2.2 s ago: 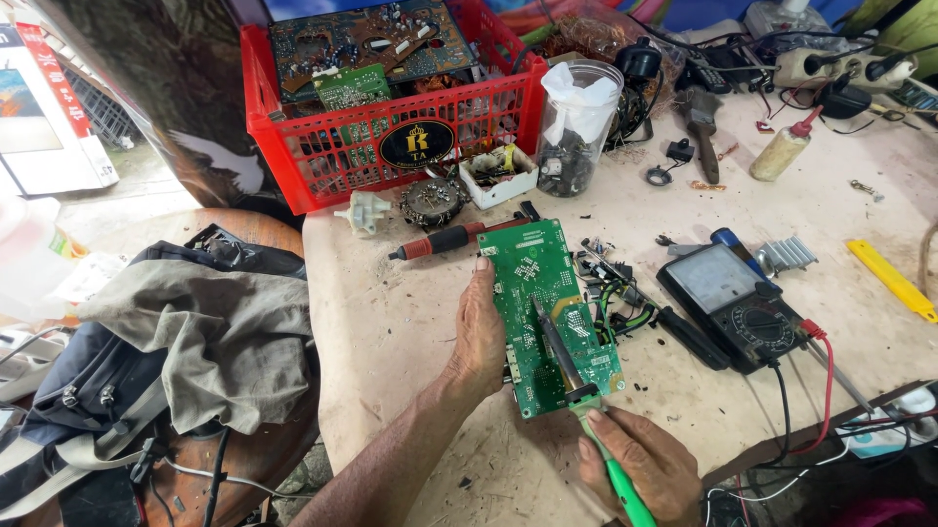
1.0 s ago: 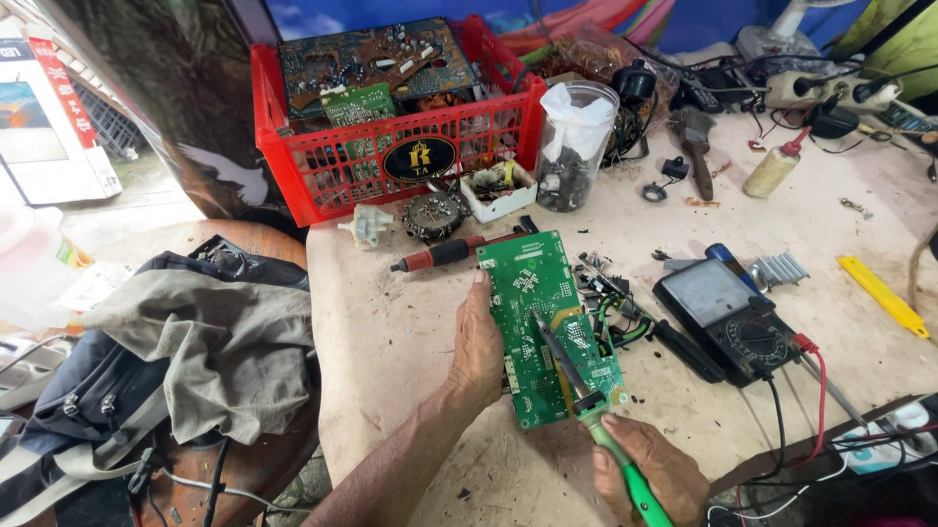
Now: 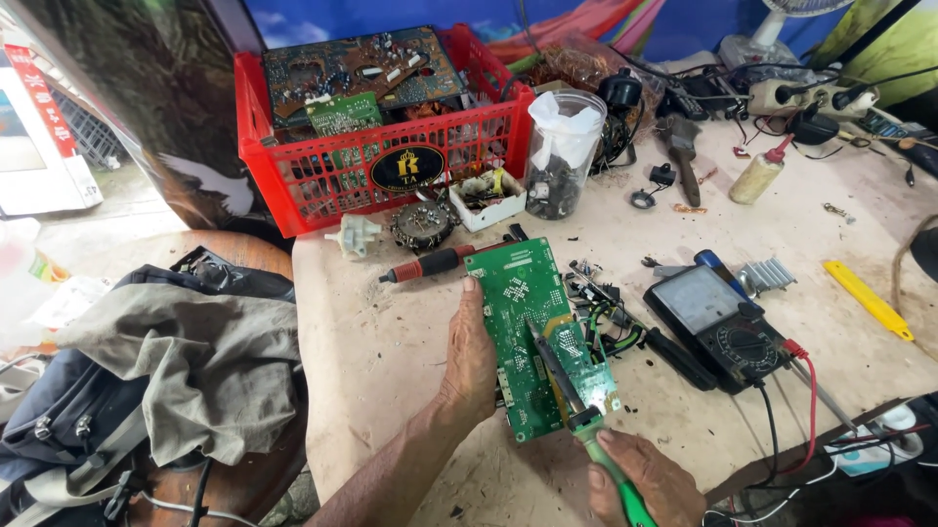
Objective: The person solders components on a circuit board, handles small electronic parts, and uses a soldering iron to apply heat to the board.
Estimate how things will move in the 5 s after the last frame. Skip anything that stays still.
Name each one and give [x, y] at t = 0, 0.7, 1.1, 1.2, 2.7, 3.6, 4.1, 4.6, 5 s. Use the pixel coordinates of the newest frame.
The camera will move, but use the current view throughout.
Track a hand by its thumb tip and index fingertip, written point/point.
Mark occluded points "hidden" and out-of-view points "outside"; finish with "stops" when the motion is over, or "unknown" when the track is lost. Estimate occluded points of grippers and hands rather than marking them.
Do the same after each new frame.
left hand: [462, 282]/[471, 280] [462, 272]/[469, 325] [474, 274]/[471, 324] [475, 274]/[473, 326] [467, 276]/[518, 275] [473, 277]/[524, 287] [472, 279]/[526, 294] [472, 283]/[477, 335] [473, 291]/[466, 339]
right hand: [596, 462]/[608, 429] [593, 466]/[599, 426] [595, 467]/[604, 431] [594, 466]/[602, 430] [597, 469]/[601, 433] [601, 482]/[601, 437] [600, 479]/[601, 437] [591, 476]/[595, 442] [578, 478]/[581, 443]

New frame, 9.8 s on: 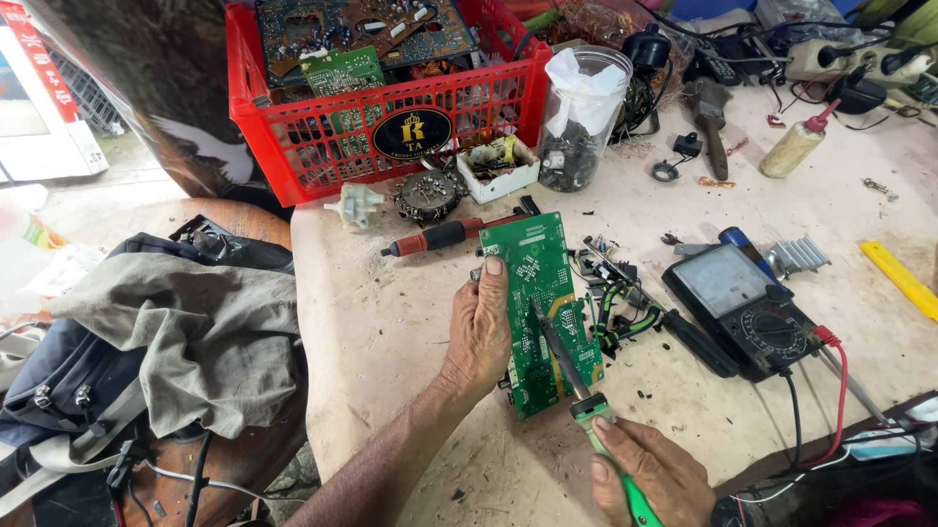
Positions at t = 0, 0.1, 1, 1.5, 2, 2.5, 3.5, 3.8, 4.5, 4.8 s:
left hand: [494, 266]/[489, 315] [493, 265]/[489, 315] [486, 265]/[488, 312] [473, 264]/[474, 267] [488, 262]/[478, 309] [487, 262]/[479, 308] [466, 249]/[491, 238] [470, 249]/[522, 251] [480, 251]/[484, 299] [479, 251]/[471, 301]
right hand: [597, 457]/[606, 422] [598, 456]/[606, 421] [601, 459]/[610, 423] [600, 461]/[610, 427] [594, 458]/[604, 423] [594, 459]/[606, 424] [576, 456]/[576, 418] [578, 458]/[583, 421] [593, 458]/[598, 419] [583, 459]/[586, 422]

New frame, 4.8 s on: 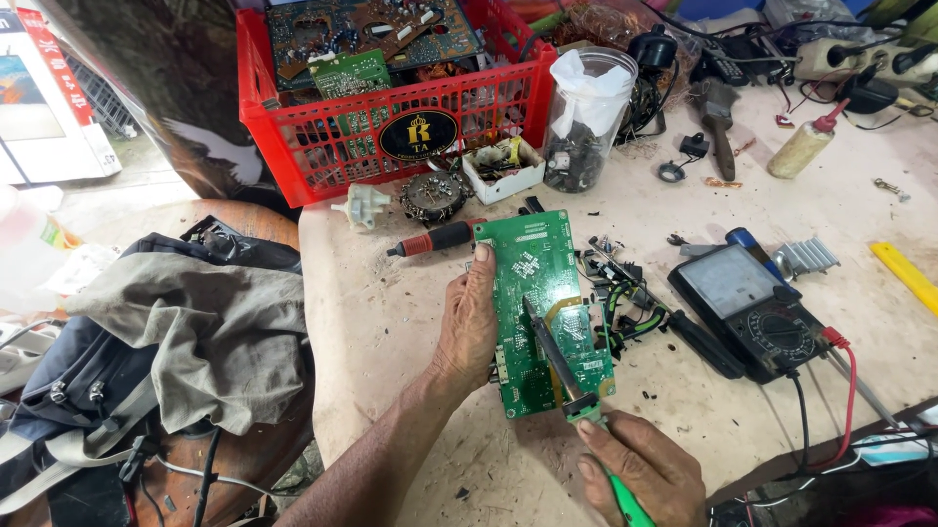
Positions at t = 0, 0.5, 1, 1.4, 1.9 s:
left hand: [482, 252]/[475, 302] [484, 256]/[471, 307] [485, 258]/[475, 306] [493, 258]/[484, 303] [511, 261]/[503, 266]

